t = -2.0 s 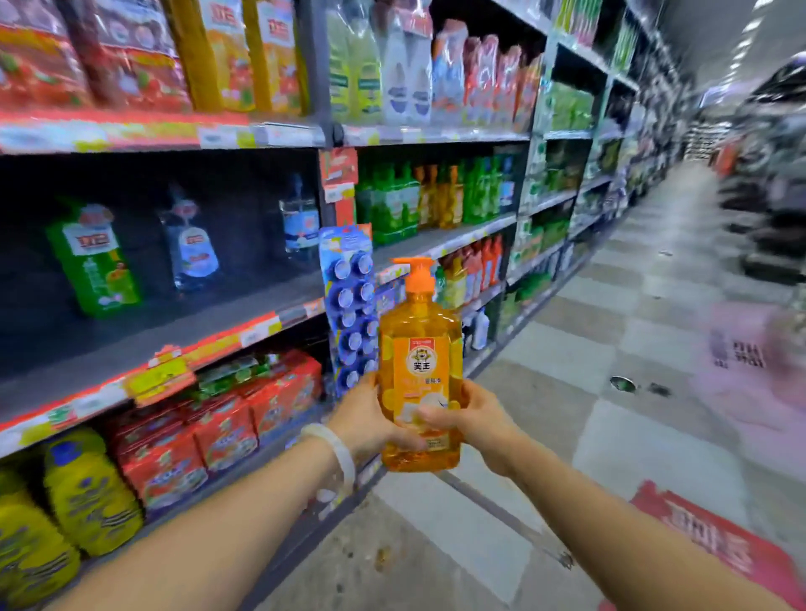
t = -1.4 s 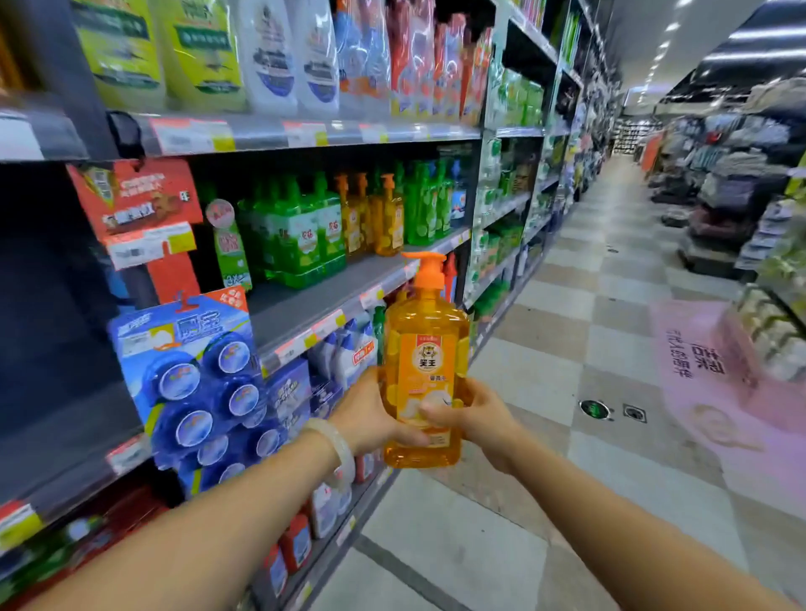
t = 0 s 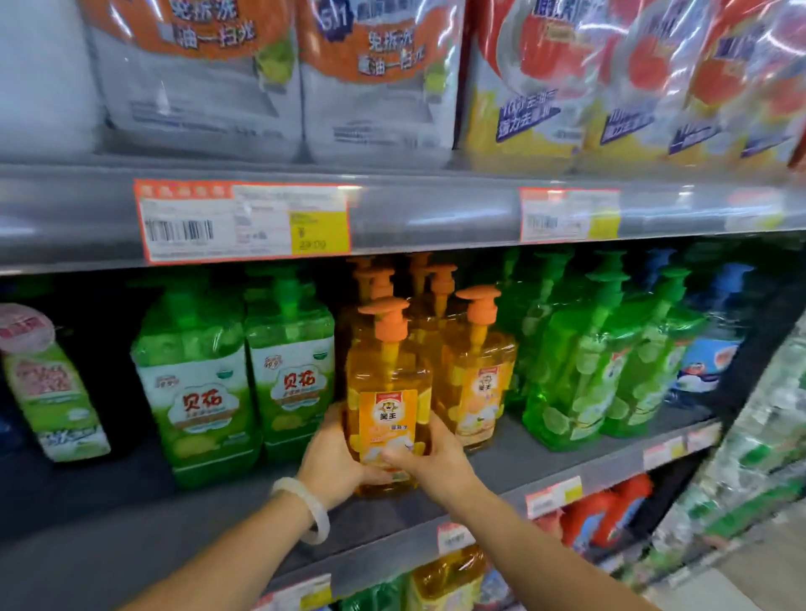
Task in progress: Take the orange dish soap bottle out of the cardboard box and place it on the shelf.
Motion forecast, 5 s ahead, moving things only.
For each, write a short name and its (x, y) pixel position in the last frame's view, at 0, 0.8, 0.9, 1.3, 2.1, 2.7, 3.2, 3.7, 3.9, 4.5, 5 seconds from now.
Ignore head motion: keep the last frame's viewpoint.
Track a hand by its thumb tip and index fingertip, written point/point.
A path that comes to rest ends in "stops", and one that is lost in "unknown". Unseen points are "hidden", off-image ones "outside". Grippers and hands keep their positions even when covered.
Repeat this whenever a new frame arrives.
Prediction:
orange dish soap pump bottle: (389, 409) (406, 392) (405, 389) (401, 384) (396, 378) stops
left hand: (406, 480)/(369, 410) (420, 453)/(372, 392) (418, 449)/(369, 391) (410, 439)/(362, 390) (373, 532)/(350, 464) unknown
right hand: (377, 453)/(398, 409) (440, 429)/(496, 379) (440, 426)/(492, 377) (433, 420)/(487, 373) (393, 524)/(401, 457) unknown

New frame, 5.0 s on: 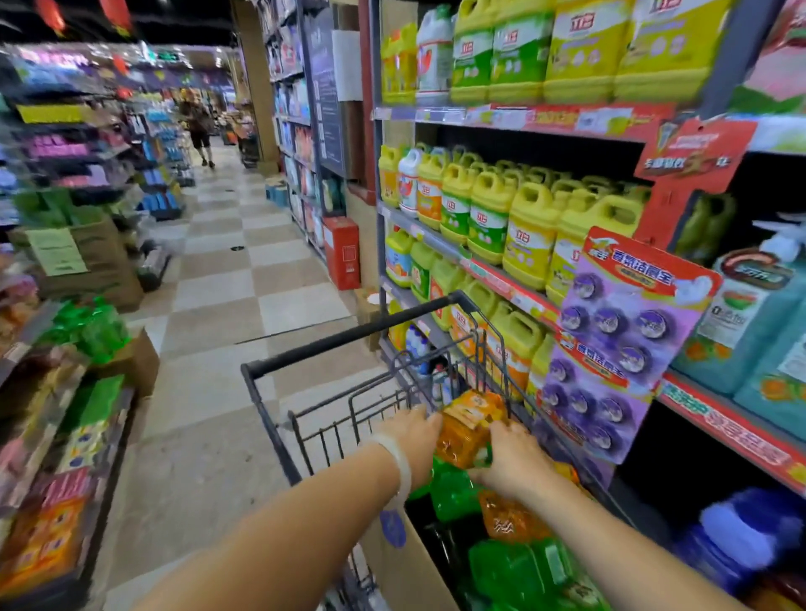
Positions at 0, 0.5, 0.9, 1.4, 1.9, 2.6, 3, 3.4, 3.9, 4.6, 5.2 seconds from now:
orange dish soap pump bottle: (514, 514) (524, 507) (533, 514) (542, 493) outside hidden hidden hidden hidden hidden hidden
left hand: (425, 466)/(430, 423) (509, 463)/(502, 456) (527, 479)/(520, 478) (532, 500)/(546, 497) outside unknown
right hand: (460, 470)/(489, 430) (510, 433)/(552, 480) (518, 467)/(562, 494) (537, 488)/(579, 500) outside unknown

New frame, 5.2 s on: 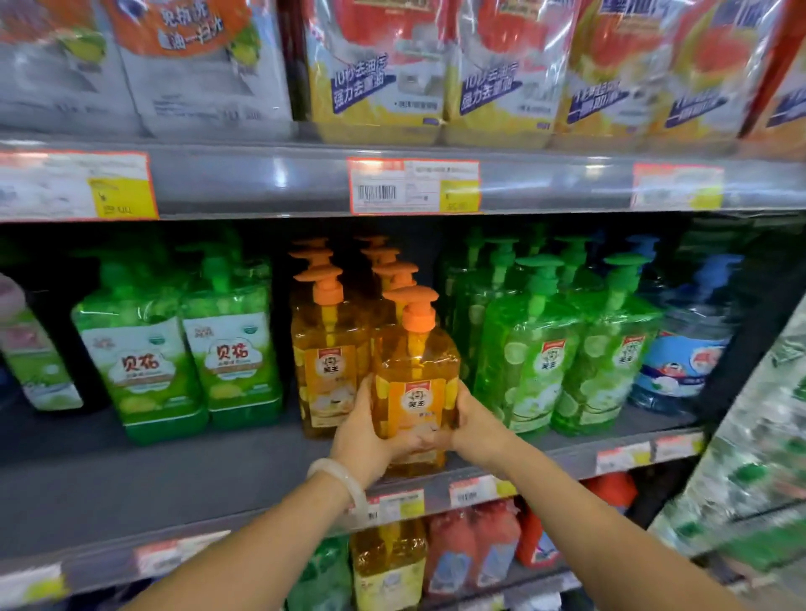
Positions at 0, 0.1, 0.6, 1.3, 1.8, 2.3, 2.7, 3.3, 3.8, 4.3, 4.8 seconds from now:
orange dish soap pump bottle: (416, 393) (415, 393) (416, 399) (286, 431) stops
left hand: (438, 436)/(388, 371) (438, 436)/(389, 370) (403, 470)/(375, 417) outside unknown
right hand: (421, 442)/(426, 381) (420, 442)/(425, 382) (420, 455)/(444, 435) outside unknown

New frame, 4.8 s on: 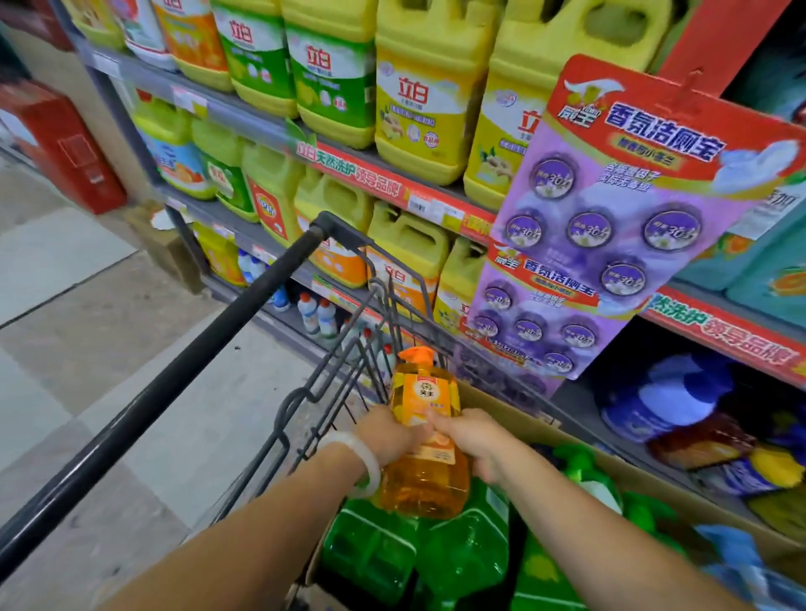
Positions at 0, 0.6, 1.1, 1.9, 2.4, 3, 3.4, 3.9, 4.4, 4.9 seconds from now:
orange dish soap pump bottle: (424, 437) (631, 484) hidden hidden hidden hidden hidden hidden hidden hidden
left hand: (430, 422)/(408, 420) (673, 597)/(601, 449) unknown
right hand: (417, 413)/(432, 422) (644, 535)/(670, 467) unknown

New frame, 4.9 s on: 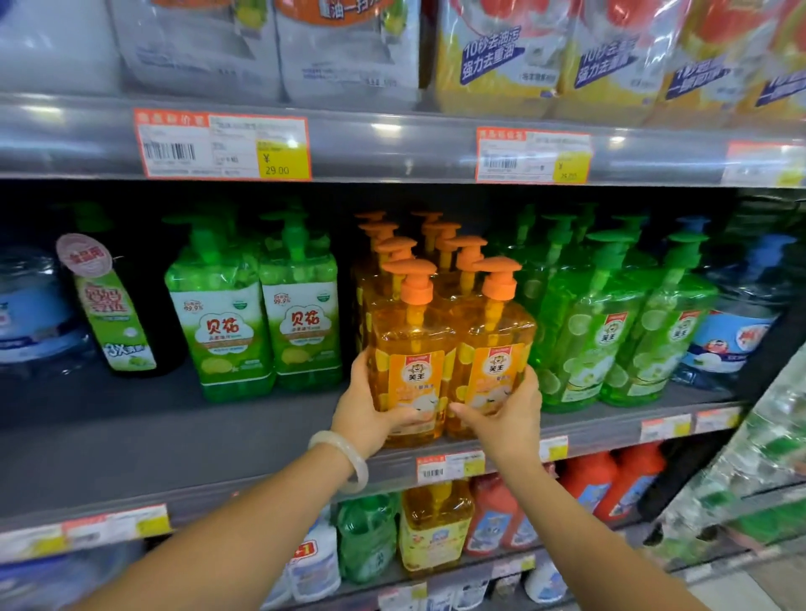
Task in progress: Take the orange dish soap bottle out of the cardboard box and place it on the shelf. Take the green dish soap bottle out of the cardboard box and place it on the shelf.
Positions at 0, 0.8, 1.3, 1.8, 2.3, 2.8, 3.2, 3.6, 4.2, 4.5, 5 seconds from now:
left hand: (427, 414)/(376, 348) outside/(80, 562) unknown
right hand: (445, 406)/(513, 366) outside/(143, 533) unknown

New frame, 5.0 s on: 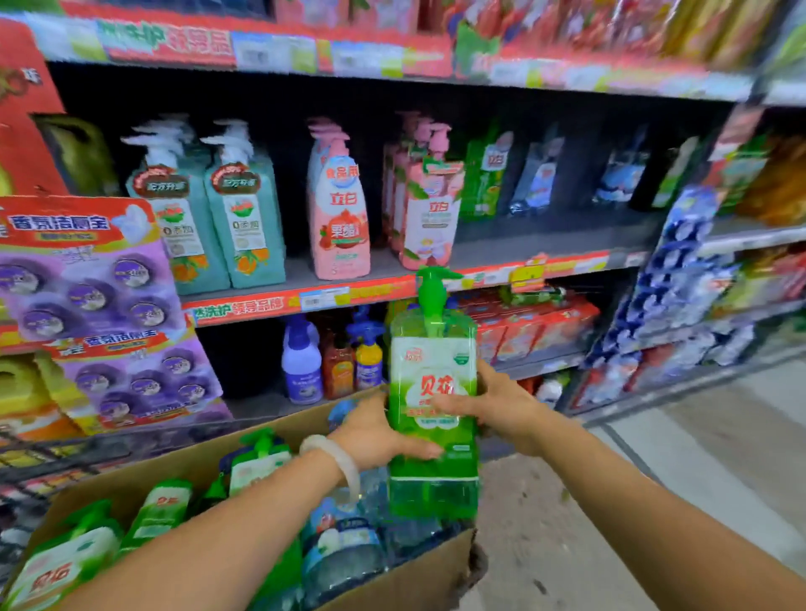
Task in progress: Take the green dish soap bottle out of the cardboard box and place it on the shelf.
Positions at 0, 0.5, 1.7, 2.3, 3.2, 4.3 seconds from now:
green dish soap pump bottle: (433, 406) (763, 429) outside outside (769, 182) (775, 180)
left hand: (430, 458)/(434, 413) (751, 478)/(751, 431) outside (802, 223)/(783, 200) (766, 205)/(741, 194) (771, 230)/(752, 213)
right hand: (430, 400)/(438, 364) (753, 428)/(745, 386) outside outside (762, 196)/(752, 195) (773, 221)/(761, 209)

